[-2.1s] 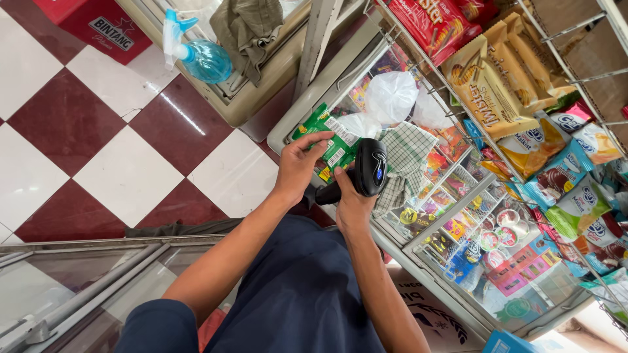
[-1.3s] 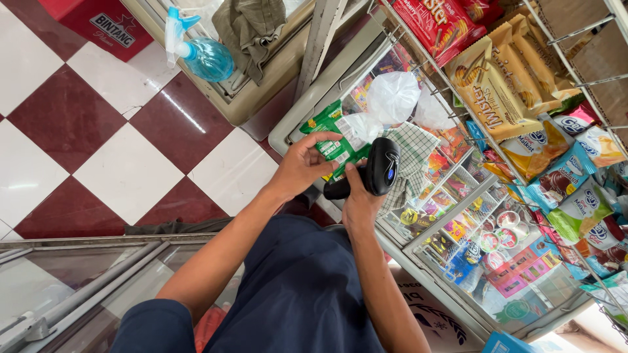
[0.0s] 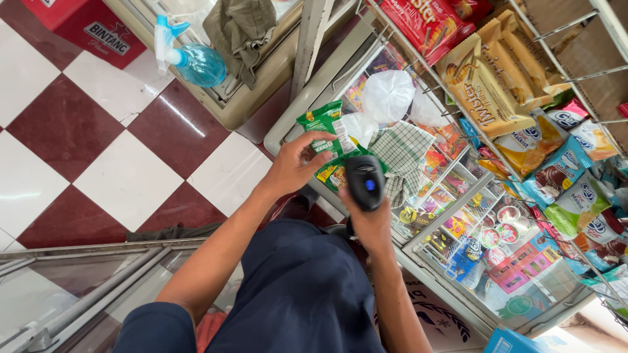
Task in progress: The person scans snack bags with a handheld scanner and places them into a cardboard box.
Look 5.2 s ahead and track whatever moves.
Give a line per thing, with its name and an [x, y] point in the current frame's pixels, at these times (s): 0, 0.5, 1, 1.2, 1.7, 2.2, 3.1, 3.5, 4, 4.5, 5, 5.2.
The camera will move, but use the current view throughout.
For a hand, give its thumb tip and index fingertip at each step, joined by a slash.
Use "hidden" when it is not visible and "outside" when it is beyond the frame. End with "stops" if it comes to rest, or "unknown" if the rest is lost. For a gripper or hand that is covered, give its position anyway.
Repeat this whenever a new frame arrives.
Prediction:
black handheld barcode scanner: [364, 182] [405, 182] [443, 207] [460, 219] [598, 249] outside outside [447, 211] [375, 189] [392, 193] [388, 188] [390, 185]
green Garuda Rosta snack bag: [330, 130] [368, 180] [405, 175] [425, 193] [611, 192] outside outside stops
green Rosta snack bag with yellow stripe: [335, 174] [335, 174] [335, 174] [335, 174] [335, 174] [335, 174] [335, 174] [335, 174] [355, 172] [343, 172] [351, 180] [351, 174]
left hand: [330, 156]/[334, 138] [355, 195]/[367, 185] [402, 195]/[394, 163] [421, 200]/[429, 187] [573, 214]/[607, 180] outside [586, 186]/outside [415, 183]/[419, 180] [348, 184]/[333, 154] [334, 170]/[342, 171] [351, 199]/[354, 146] [342, 193]/[358, 180]
right hand: [340, 192]/[347, 195] [375, 187]/[384, 179] [417, 200]/[422, 192] [432, 210]/[440, 205] [556, 216]/[577, 221] outside [606, 176]/outside [423, 200]/[437, 197] [357, 191]/[360, 188] [371, 191]/[376, 185] [362, 188]/[369, 182] [363, 186]/[370, 180]

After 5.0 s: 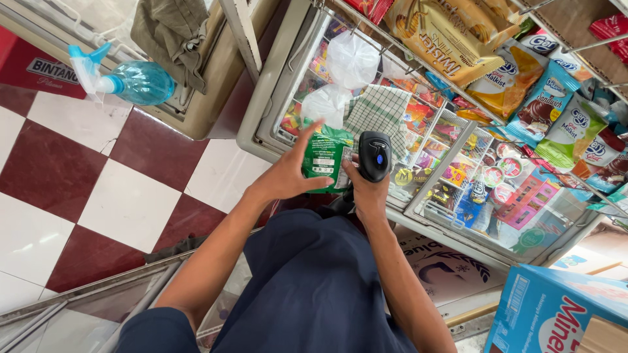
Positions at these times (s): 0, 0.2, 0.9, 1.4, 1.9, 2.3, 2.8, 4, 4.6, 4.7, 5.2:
black handheld barcode scanner: [374, 157] [375, 154] [382, 152] [367, 155] [370, 150] [369, 147] [372, 146] [346, 172] [380, 156] [384, 156] [460, 181]
green Rosta snack bag with yellow stripe: [327, 159] [326, 152] [317, 127] [323, 132] [330, 147] [321, 166] [326, 158] [315, 139] [330, 155] [335, 156] [404, 155]
left hand: [331, 180]/[321, 121] [322, 174]/[336, 157] [317, 142]/[310, 115] [315, 138]/[301, 118] [318, 142]/[288, 108] [328, 148]/[321, 141] [323, 146]/[320, 142] [306, 130]/[304, 131] [334, 203]/[333, 195] [336, 207]/[330, 197] [390, 161]/[388, 137]
right hand: [345, 163]/[352, 154] [345, 160]/[353, 152] [350, 160]/[364, 148] [335, 162]/[348, 157] [347, 163]/[355, 154] [340, 165]/[347, 157] [345, 153]/[353, 151] [328, 186]/[338, 178] [351, 171]/[363, 146] [351, 175]/[363, 149] [418, 186]/[436, 170]

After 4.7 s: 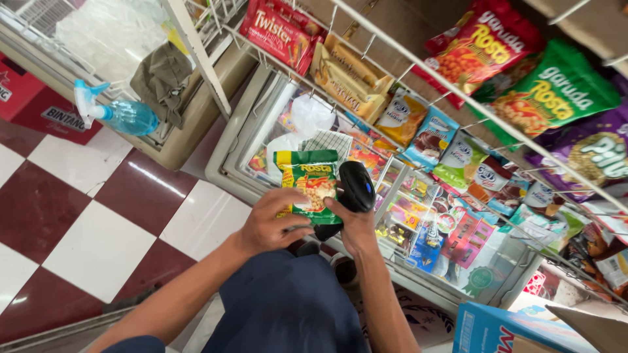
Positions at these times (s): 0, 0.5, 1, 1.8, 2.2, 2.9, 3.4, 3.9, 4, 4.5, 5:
black handheld barcode scanner: [355, 186] [421, 207] [558, 283] outside outside outside outside outside outside outside [560, 346]
green Rosta snack bag with yellow stripe: [310, 184] [366, 182] [503, 231] outside outside outside outside outside stops
left hand: [310, 230]/[304, 220] [358, 189]/[357, 168] [517, 249]/[524, 214] outside outside outside outside outside outside outside outside
right hand: [326, 203]/[337, 180] [384, 212]/[401, 198] [506, 257]/[538, 249] outside outside outside outside outside outside outside outside

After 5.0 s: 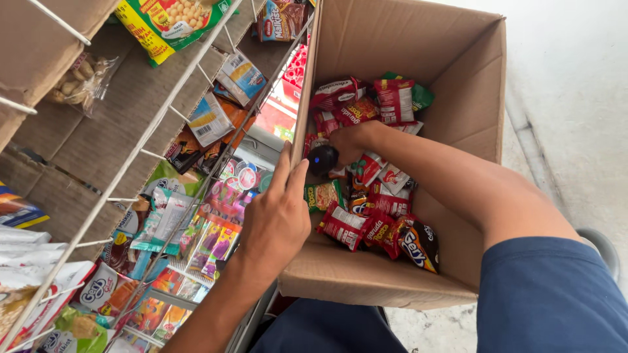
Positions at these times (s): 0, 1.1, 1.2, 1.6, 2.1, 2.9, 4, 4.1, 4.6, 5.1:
black handheld barcode scanner: [322, 159] [325, 159] [322, 160] [323, 161] [367, 161] outside outside outside outside outside
red and white Garuda Pilus snack bag: hidden [379, 183] [371, 187] [383, 194] outside outside outside outside outside outside
red and white Garuda Pilus snack bag: hidden [343, 176] [340, 179] [351, 173] [362, 190] outside outside stops
left hand: [296, 194]/[299, 161] [295, 197]/[297, 161] [295, 195]/[296, 161] [299, 198]/[301, 158] [273, 256]/[247, 207] outside outside outside outside outside
right hand: [337, 173]/[340, 163] [345, 180]/[324, 158] [344, 179]/[322, 151] [352, 163]/[346, 157] [411, 205]/[369, 155] outside outside outside outside outside

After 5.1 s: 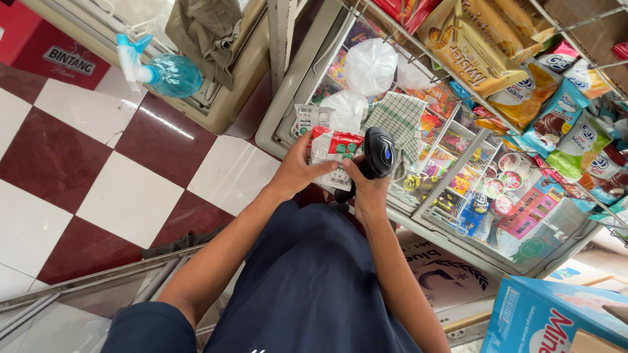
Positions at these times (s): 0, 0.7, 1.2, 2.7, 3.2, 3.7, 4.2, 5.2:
black handheld barcode scanner: [379, 153] [383, 146] [366, 160] [450, 169] [537, 190] outside outside outside
red and white Garuda Pilus snack bag: [335, 157] [337, 150] [315, 118] outside outside outside outside outside
left hand: [337, 165]/[330, 133] [333, 166]/[322, 122] [321, 156]/[312, 114] [416, 176]/[421, 134] [484, 159]/[475, 165] outside outside outside
right hand: [347, 164]/[358, 160] [352, 154]/[364, 149] [345, 170]/[346, 170] [416, 166]/[420, 160] [494, 182]/[507, 174] outside outside outside

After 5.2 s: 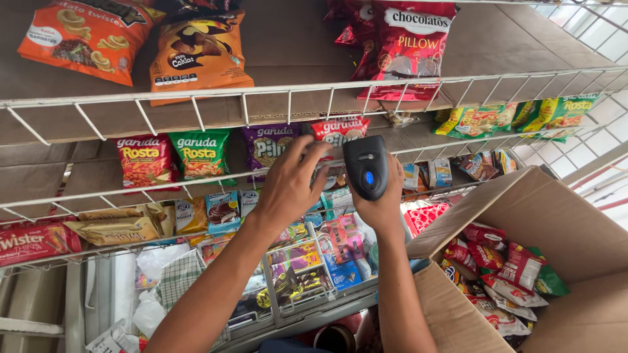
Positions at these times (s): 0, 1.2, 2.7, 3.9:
black handheld barcode scanner: [366, 167] [156, 342] [114, 337] outside
red and white Garuda Pilus snack bag: [114, 340] [92, 347] [130, 351] [119, 335]
left hand: [325, 170]/[327, 148] outside outside outside
right hand: [348, 176]/[366, 149] outside outside/[105, 349] outside

